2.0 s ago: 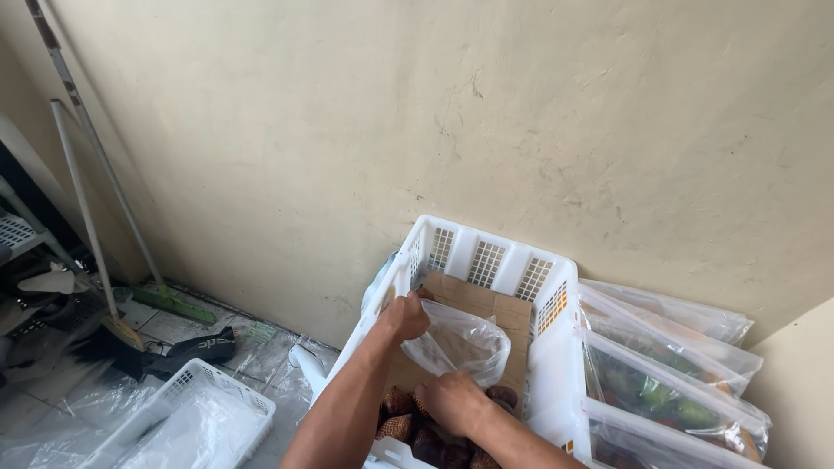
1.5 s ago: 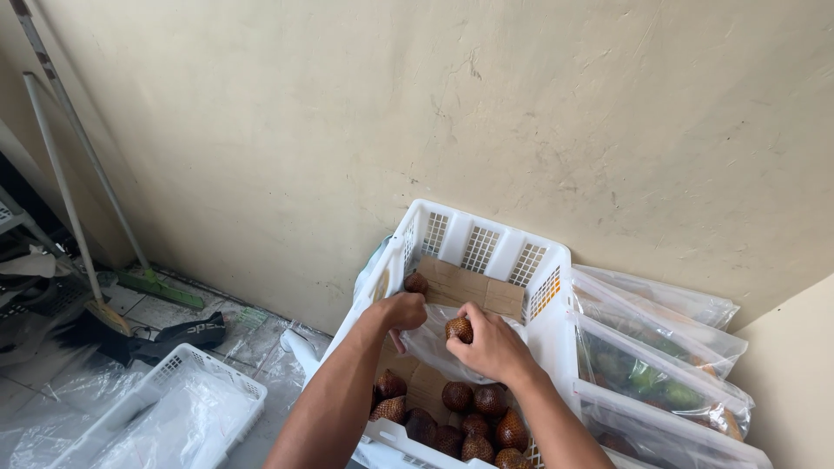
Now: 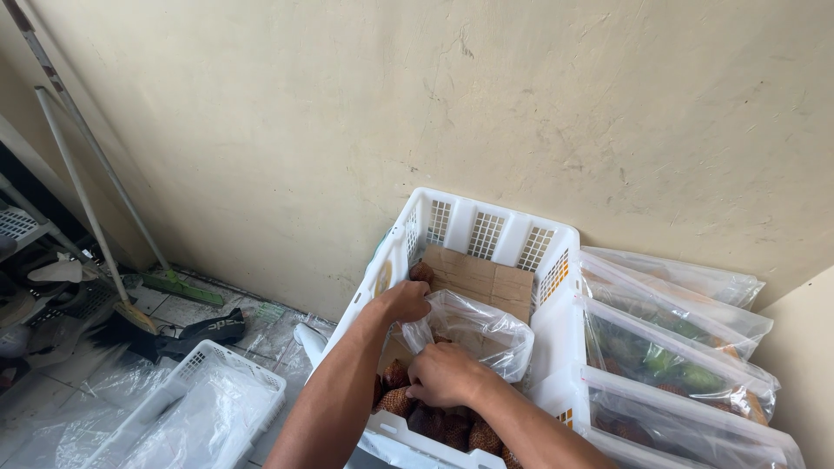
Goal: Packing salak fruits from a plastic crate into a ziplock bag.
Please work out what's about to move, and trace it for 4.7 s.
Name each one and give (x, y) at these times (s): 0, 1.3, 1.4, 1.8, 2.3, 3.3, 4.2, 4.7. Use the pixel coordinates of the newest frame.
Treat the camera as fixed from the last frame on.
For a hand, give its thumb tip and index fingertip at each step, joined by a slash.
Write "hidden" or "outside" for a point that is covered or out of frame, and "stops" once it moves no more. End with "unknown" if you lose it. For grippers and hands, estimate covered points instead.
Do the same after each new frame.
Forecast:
clear ziplock bag: (477, 334) (466, 336) (466, 336) (466, 336) (454, 347) (454, 344) (455, 345) (469, 336)
brown salak fruit: hidden hidden hidden (458, 290) (461, 331) hidden hidden hidden
left hand: (420, 302)/(427, 304) (382, 239)/(390, 228) (382, 238)/(390, 228) (428, 256)/(429, 257) (431, 306)/(432, 299) (398, 239)/(405, 228) (449, 323)/(458, 304) (415, 289)/(443, 278)
right hand: (405, 395)/(426, 397) (394, 296)/(405, 286) (391, 294)/(403, 289) (445, 304)/(459, 292) (457, 345)/(448, 336) (403, 273)/(411, 271) (488, 354)/(480, 327) (448, 380)/(443, 380)

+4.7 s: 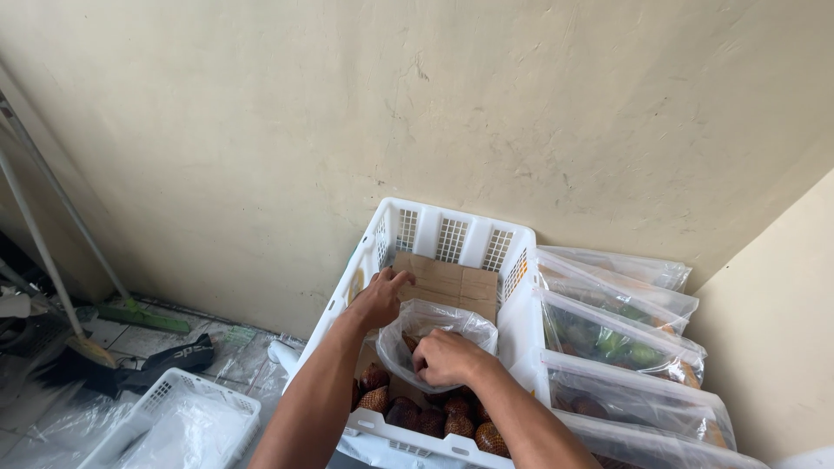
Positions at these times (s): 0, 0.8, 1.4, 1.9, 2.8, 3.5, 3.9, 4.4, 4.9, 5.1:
clear ziplock bag: (440, 334) (439, 337) (446, 338) (448, 335) (432, 345) (436, 335) (433, 323) (436, 329) (420, 310) (434, 328)
dark brown salak fruit: (374, 377) (374, 377) (376, 377) (381, 361) hidden hidden hidden hidden hidden hidden
left hand: (389, 296)/(414, 283) (416, 313)/(399, 304) (419, 311)/(402, 307) (415, 305)/(396, 316) (409, 323)/(397, 318) (415, 323)/(395, 319) (419, 298)/(401, 299) (414, 309)/(404, 301) (345, 300)/(349, 289) (367, 301)/(368, 292)
right hand: (423, 377)/(419, 378) (381, 392)/(395, 396) (390, 373)/(378, 373) (382, 371)/(385, 362) (467, 344)/(461, 335) (472, 331)/(479, 309) (468, 313)/(478, 308) (464, 298)/(471, 286) (491, 294)/(493, 285) (488, 293)/(488, 292)

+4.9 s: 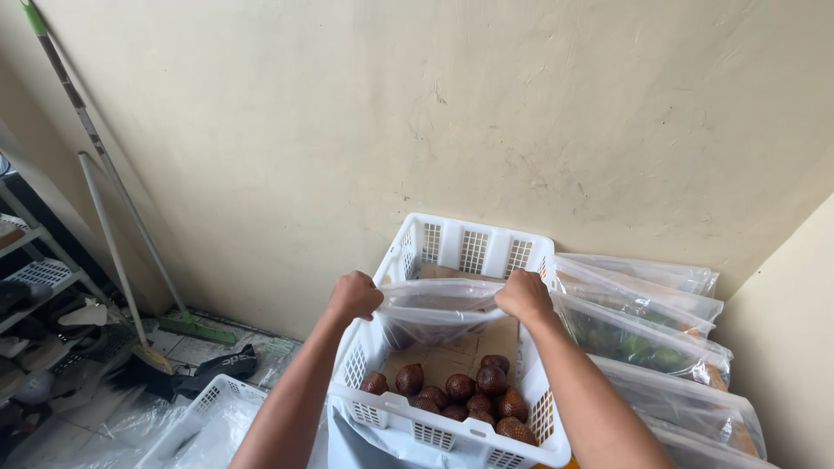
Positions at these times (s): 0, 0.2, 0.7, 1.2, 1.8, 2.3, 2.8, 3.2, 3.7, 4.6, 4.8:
clear ziplock bag: (439, 310) (450, 322) (456, 335) (463, 330) (467, 327) (470, 328) (474, 321) (477, 322) (484, 324) (485, 316) (488, 312)
left hand: (373, 302)/(377, 293) (391, 300)/(392, 293) (378, 315)/(376, 305) (400, 303)/(399, 300) (390, 298)/(386, 299) (411, 304)/(402, 302) (406, 294)/(401, 290) (404, 292)/(402, 282) (418, 282)/(419, 282) (403, 287)/(400, 275) (402, 276)/(403, 262)
right hand: (508, 299)/(510, 290) (503, 296)/(505, 296) (529, 314)/(530, 309) (538, 312)/(527, 307) (552, 310)/(550, 307) (548, 309)/(550, 300) (560, 290)/(558, 297) (577, 308)/(575, 294) (579, 298)/(576, 299) (601, 289)/(597, 289) (603, 291)/(596, 287)

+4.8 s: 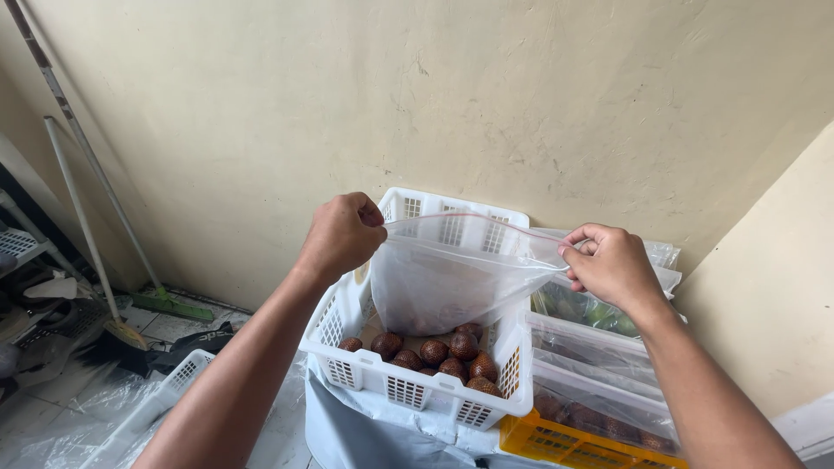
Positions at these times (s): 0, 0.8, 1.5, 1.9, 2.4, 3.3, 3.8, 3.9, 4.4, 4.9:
clear ziplock bag: (459, 274) (464, 286) (461, 274) (442, 262) (450, 236) (620, 276) (584, 315) (582, 314) (590, 278) (652, 327)
left hand: (375, 237)/(377, 224) (364, 245)/(382, 256) (367, 228)/(366, 222) (378, 202)/(348, 180) (375, 223)/(381, 228) (526, 218)/(530, 229) (510, 222)/(514, 227) (518, 212)/(523, 223) (497, 173)/(499, 185) (591, 223)/(595, 231)
right hand: (568, 255)/(562, 252) (598, 261)/(601, 270) (584, 247)/(586, 247) (516, 239)/(531, 220) (523, 227)/(525, 223) (740, 252)/(742, 253) (648, 345)/(646, 333) (662, 350)/(661, 348) (707, 316)/(707, 307) (764, 350)/(765, 350)

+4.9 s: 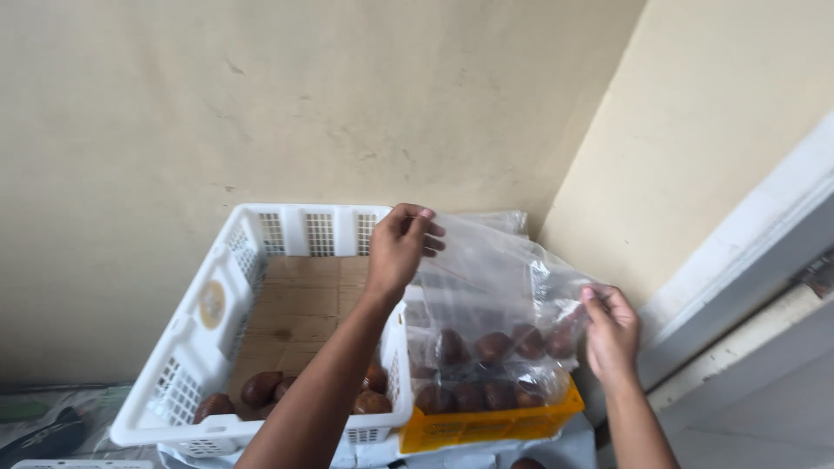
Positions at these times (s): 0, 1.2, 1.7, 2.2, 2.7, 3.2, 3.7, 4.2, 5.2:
clear ziplock bag: (502, 297) (487, 310) (486, 307) (490, 316) (502, 314) (499, 311) (515, 273) (514, 280) (514, 299)
left hand: (426, 212)/(433, 219) (414, 285)/(429, 300) (406, 285)/(417, 306) (408, 287)/(411, 295) (404, 272)/(399, 247) (409, 268)/(416, 248) (412, 243)/(430, 235) (421, 232)/(426, 198) (414, 222)/(415, 221)
right hand: (589, 291)/(589, 291) (568, 299)/(564, 295) (560, 309)/(557, 299) (582, 301)/(575, 294) (615, 289)/(640, 275) (618, 285)/(620, 255) (655, 254)/(655, 232) (660, 259)/(669, 205) (672, 230)/(673, 219)

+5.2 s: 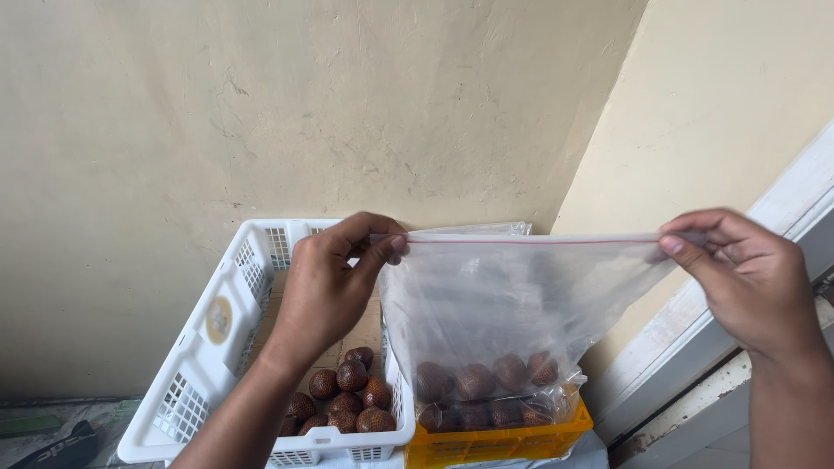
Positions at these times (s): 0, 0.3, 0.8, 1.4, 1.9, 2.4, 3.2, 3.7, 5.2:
clear ziplock bag: (506, 315) (505, 317) (505, 321) (501, 325) (499, 331) (496, 337) (499, 349) (478, 367) (491, 379)
left hand: (402, 240)/(404, 239) (393, 235)/(410, 244) (406, 260)/(410, 247) (397, 268)/(405, 256) (377, 262)/(399, 272) (400, 283)/(405, 274) (407, 308)/(401, 303) (421, 339)/(412, 341) (479, 376)/(451, 350)
right hand: (665, 243)/(666, 233) (672, 249)/(657, 233) (645, 267)/(638, 254) (650, 268)/(637, 263) (656, 273)/(638, 264) (634, 281)/(626, 277) (619, 302)/(610, 298) (529, 338)/(533, 349) (521, 367)/(510, 346)

